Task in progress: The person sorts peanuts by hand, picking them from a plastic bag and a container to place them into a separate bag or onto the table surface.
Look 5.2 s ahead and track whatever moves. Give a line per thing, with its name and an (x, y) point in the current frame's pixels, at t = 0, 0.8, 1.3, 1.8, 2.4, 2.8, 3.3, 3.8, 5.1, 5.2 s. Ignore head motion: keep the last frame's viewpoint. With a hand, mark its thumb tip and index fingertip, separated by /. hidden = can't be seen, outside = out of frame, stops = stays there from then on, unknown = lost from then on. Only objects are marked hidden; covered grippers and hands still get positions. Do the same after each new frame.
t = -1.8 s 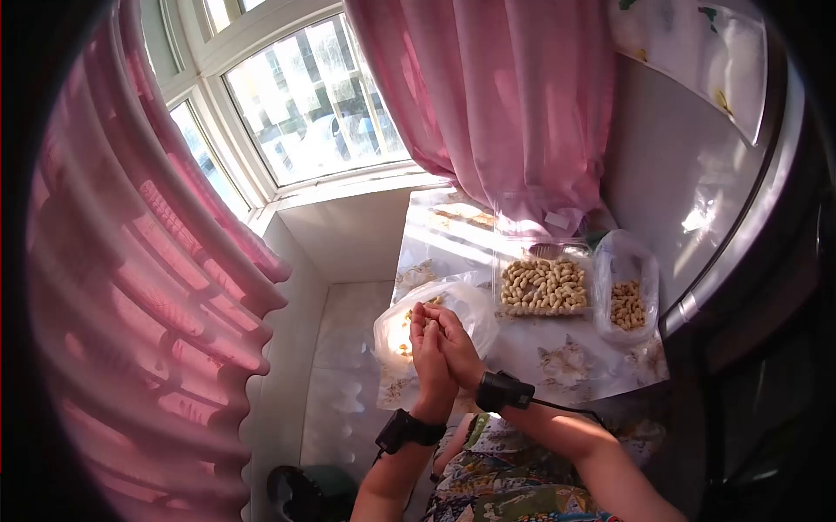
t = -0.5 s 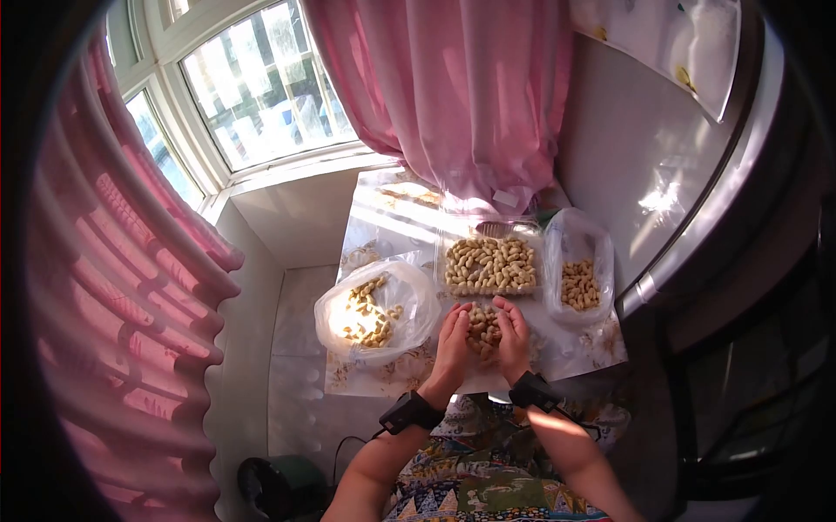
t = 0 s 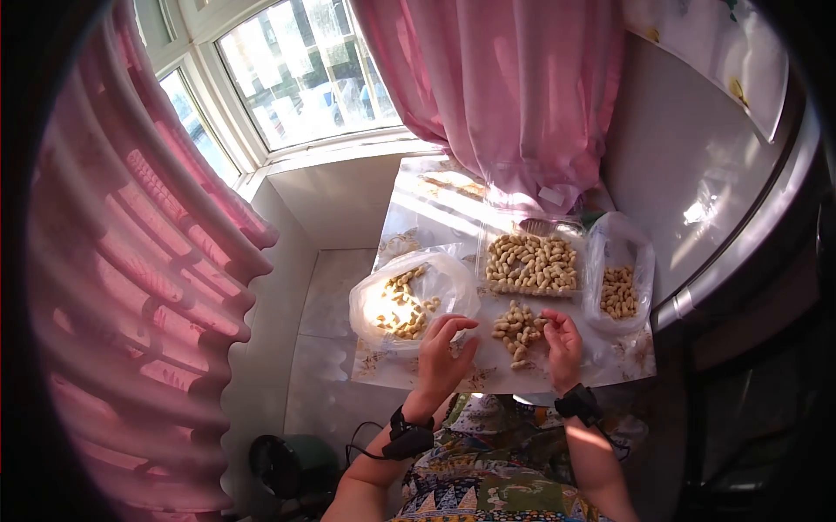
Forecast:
left hand: (475, 340)/(473, 325) (367, 292)/(369, 292) (377, 280)/(372, 276) (356, 290)/(358, 292) (362, 296)/(358, 292) (344, 302)/(348, 305) (352, 283)/(353, 282) (337, 325)/(330, 321) (507, 348)/(512, 331) (508, 347)/(513, 331)
right hand: (547, 327)/(544, 313) (544, 330)/(543, 319) (543, 329)/(542, 319) (544, 329)/(542, 321) (543, 328)/(542, 321) (542, 329)/(540, 322) (542, 330)/(540, 323) (542, 331)/(539, 323) (535, 347)/(535, 335) (534, 346)/(536, 335)

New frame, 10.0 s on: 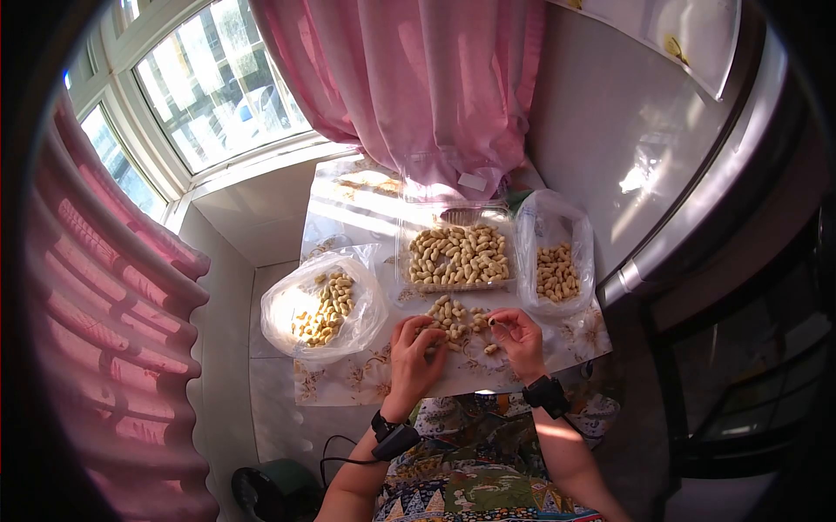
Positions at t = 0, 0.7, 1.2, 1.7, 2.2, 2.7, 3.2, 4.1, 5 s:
dark-tipped peanut: (492, 322) (490, 321) (490, 322) (490, 319) (492, 318) (542, 302) hidden hidden hidden
right hand: (492, 328)/(492, 319) (489, 330)/(493, 319) (487, 331)/(494, 320) (488, 331)/(495, 320) (492, 327)/(494, 318) (539, 311)/(544, 301) (564, 288)/(569, 283) (492, 356)/(493, 342) (486, 329)/(486, 315)

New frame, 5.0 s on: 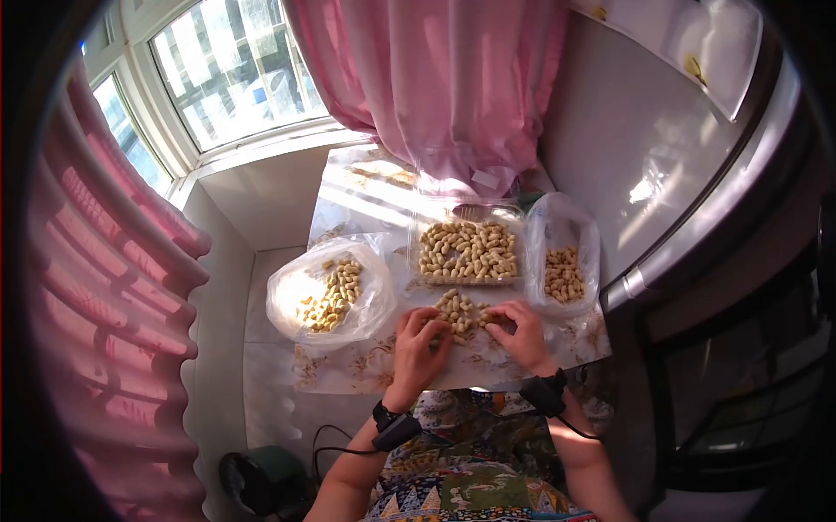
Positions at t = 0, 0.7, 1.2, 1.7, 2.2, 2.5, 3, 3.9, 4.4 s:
single peanut in shell: hidden hidden (489, 317) (486, 321) (496, 294) (509, 257) hidden hidden hidden
left hand: (447, 336)/(446, 327) (447, 335)/(446, 328) (448, 337)/(447, 328) (449, 336)/(448, 326) (449, 334)/(447, 327) (449, 334)/(447, 326) (450, 337)/(447, 325) (469, 322)/(467, 306) (465, 325)/(463, 311)
right hand: (493, 325)/(494, 311) (500, 320)/(493, 313) (488, 326)/(493, 318) (488, 325)/(494, 320) (502, 302)/(507, 298) (509, 266)/(515, 263) (480, 318)/(485, 306) (477, 321)/(479, 309) (473, 327)/(473, 314)

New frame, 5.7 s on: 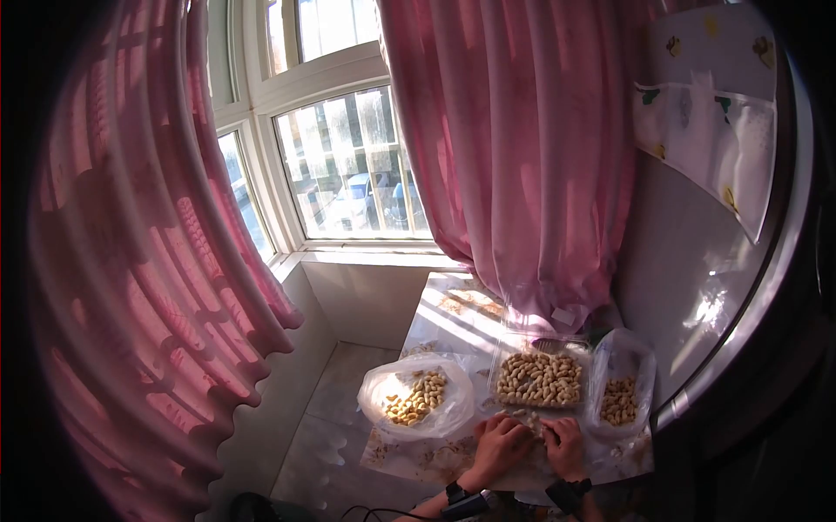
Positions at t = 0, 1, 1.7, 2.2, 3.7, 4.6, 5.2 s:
single peanut in shell: hidden hidden hidden hidden hidden (534, 429) (566, 393)
right hand: (543, 432)/(543, 422) (545, 432)/(545, 426) (551, 423)/(557, 417) (551, 422)/(555, 416) (530, 439)/(534, 432) (535, 437)/(538, 428) (565, 400)/(572, 395)

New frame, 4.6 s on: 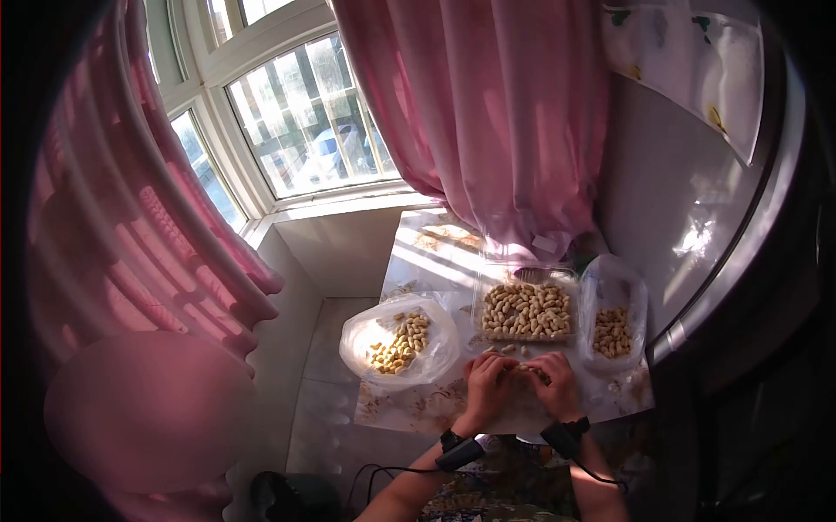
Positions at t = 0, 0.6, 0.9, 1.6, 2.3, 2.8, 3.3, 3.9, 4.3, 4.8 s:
single peanut in shell: (525, 367) (554, 326) hidden hidden hidden hidden hidden hidden hidden hidden
single peanut in shell: hidden hidden hidden hidden hidden (523, 369) (530, 359) (534, 338) hidden hidden
left hand: (514, 370)/(513, 363) (507, 369)/(508, 361) (503, 369)/(508, 362) (504, 371)/(509, 360) (513, 373)/(511, 364) (512, 373)/(513, 365) (510, 368)/(511, 360) (499, 364)/(500, 354) stops
right hand: (527, 375)/(529, 365) (554, 333)/(560, 327) (546, 349)/(548, 344) (524, 372)/(526, 365) (525, 372)/(528, 365) (525, 374)/(529, 367) (532, 364)/(538, 357) (535, 345)/(537, 339) (511, 362)/(504, 348) (510, 364)/(510, 358)

